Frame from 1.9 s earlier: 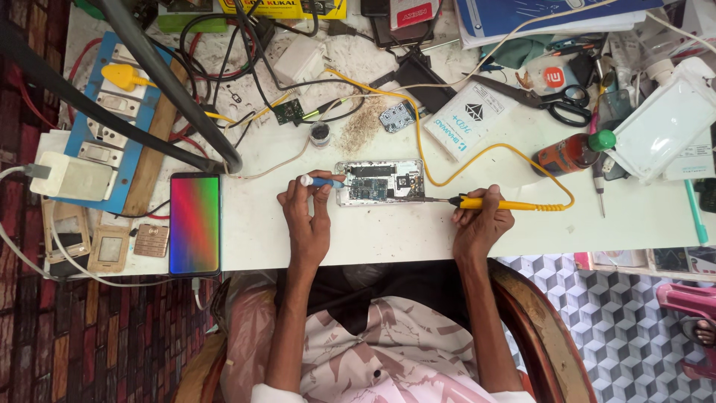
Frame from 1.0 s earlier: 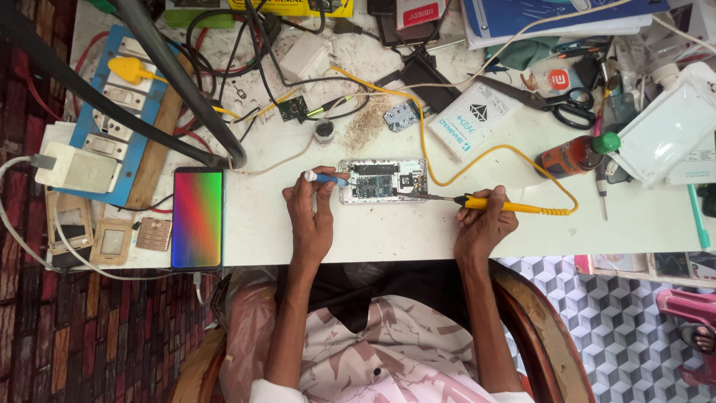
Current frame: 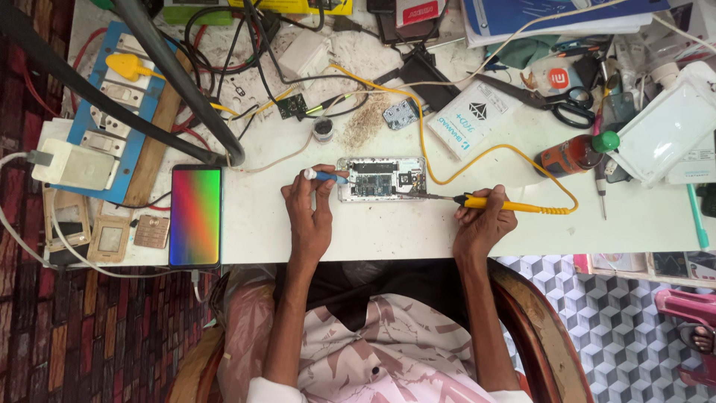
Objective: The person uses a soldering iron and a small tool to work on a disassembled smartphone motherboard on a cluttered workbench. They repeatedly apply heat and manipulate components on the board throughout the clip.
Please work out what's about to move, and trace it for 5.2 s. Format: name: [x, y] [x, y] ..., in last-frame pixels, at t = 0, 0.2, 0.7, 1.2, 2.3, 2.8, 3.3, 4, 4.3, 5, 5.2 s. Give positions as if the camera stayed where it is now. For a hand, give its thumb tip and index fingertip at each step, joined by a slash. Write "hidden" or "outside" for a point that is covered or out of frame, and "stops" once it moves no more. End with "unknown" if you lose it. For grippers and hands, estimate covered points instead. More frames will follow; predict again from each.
yellow soldering iron: [488, 203] [487, 203] [485, 206] [492, 204] [487, 212] [485, 208] [481, 222] [465, 227] stops
small blue screwdriver: [323, 176] [323, 175] [323, 176] [327, 173] [339, 178] [331, 179] [334, 185] stops
left hand: [328, 178]/[333, 172] [329, 177]/[332, 171] [327, 177]/[331, 170] [331, 175]/[336, 168] [343, 183]/[349, 174] [336, 185]/[341, 175] [337, 186]/[344, 179] stops
right hand: [502, 188]/[476, 198] [501, 188]/[476, 198] [496, 191]/[471, 202] [496, 185]/[470, 194] [488, 209]/[478, 196] [486, 204]/[477, 196] [477, 213]/[466, 209] [459, 219]/[451, 217] [458, 218]/[452, 215] [468, 221]/[458, 217] [465, 220]/[456, 216]

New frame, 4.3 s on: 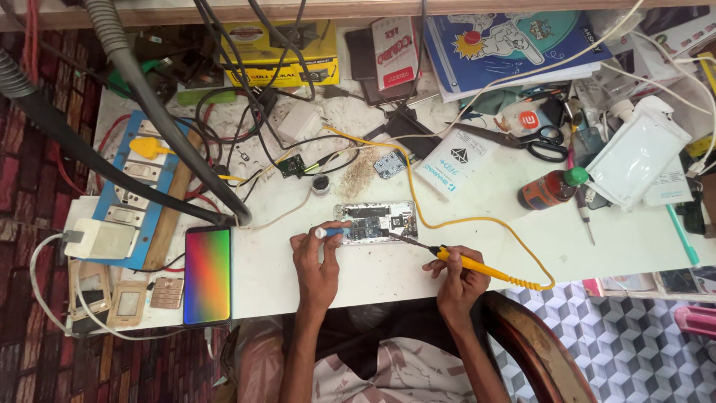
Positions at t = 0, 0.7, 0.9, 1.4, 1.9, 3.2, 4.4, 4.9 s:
right hand: [456, 253]/[450, 250] [466, 255]/[456, 252] [463, 254]/[454, 251] [464, 254]/[453, 251] [462, 256]/[452, 254] [463, 255]/[453, 253] [470, 257]/[459, 256] [464, 254]/[453, 253]

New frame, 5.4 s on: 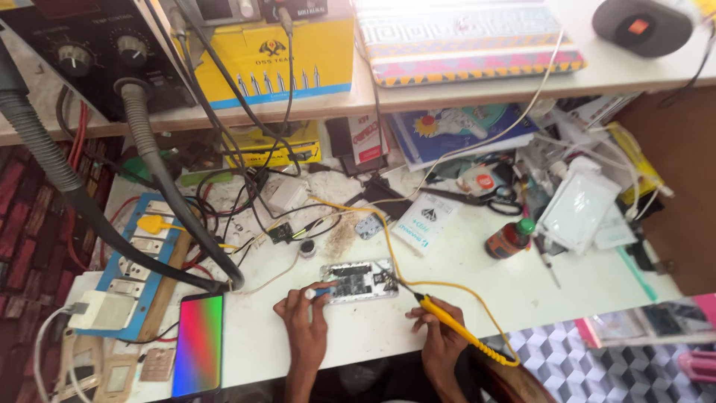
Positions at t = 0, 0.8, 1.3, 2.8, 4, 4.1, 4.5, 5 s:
yellow soldering iron: [447, 320] [463, 307] [495, 303] [445, 302] [442, 318] stops
small blue screwdriver: [320, 292] [339, 276] [356, 274] [333, 286] [312, 284] [313, 285] [309, 285] [307, 286]
left hand: [324, 295]/[329, 287] [334, 292]/[344, 279] [357, 289]/[366, 282] [339, 288]/[338, 279] [319, 287]/[319, 279] [321, 286]/[321, 278] [317, 286]/[316, 280] [319, 286]/[316, 283]
right hand: [430, 309]/[433, 297] [455, 299]/[452, 289] [491, 296]/[484, 286] [435, 286]/[441, 287] [431, 305]/[431, 296] [430, 308]/[430, 296] [430, 310]/[428, 304] [431, 310]/[430, 307]

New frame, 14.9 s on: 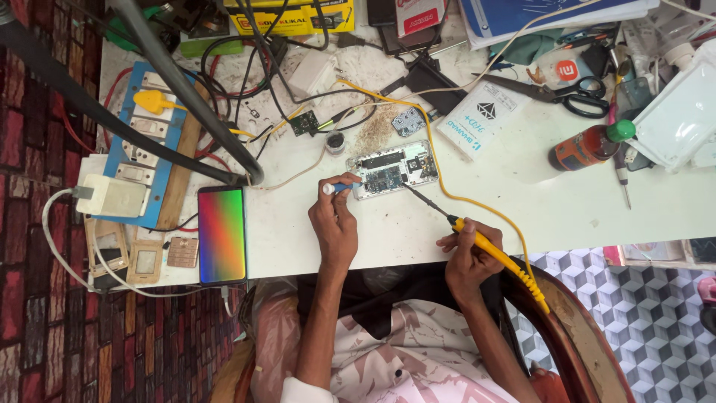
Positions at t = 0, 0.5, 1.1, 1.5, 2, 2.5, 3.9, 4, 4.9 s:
yellow soldering iron: [477, 237] [472, 233] [478, 222] [488, 207] [504, 196] [500, 196] [489, 214] [488, 216] [506, 197]
small blue screwdriver: [339, 187] [339, 186] [342, 184] [343, 180] [350, 173] [340, 202] [338, 188] [338, 193] [343, 203]
left hand: [339, 189]/[349, 182] [339, 190]/[349, 181] [343, 185]/[352, 178] [345, 179]/[353, 172] [351, 175]/[360, 169] [338, 198]/[347, 188] [337, 191]/[349, 187] [337, 195]/[348, 192] [342, 202]/[351, 196]
right hand: [470, 227]/[468, 225] [460, 218]/[460, 221] [470, 204]/[471, 208] [481, 203]/[486, 196] [499, 185]/[492, 181] [498, 184]/[490, 185] [486, 195]/[477, 207] [485, 199]/[477, 211] [507, 182]/[495, 191]

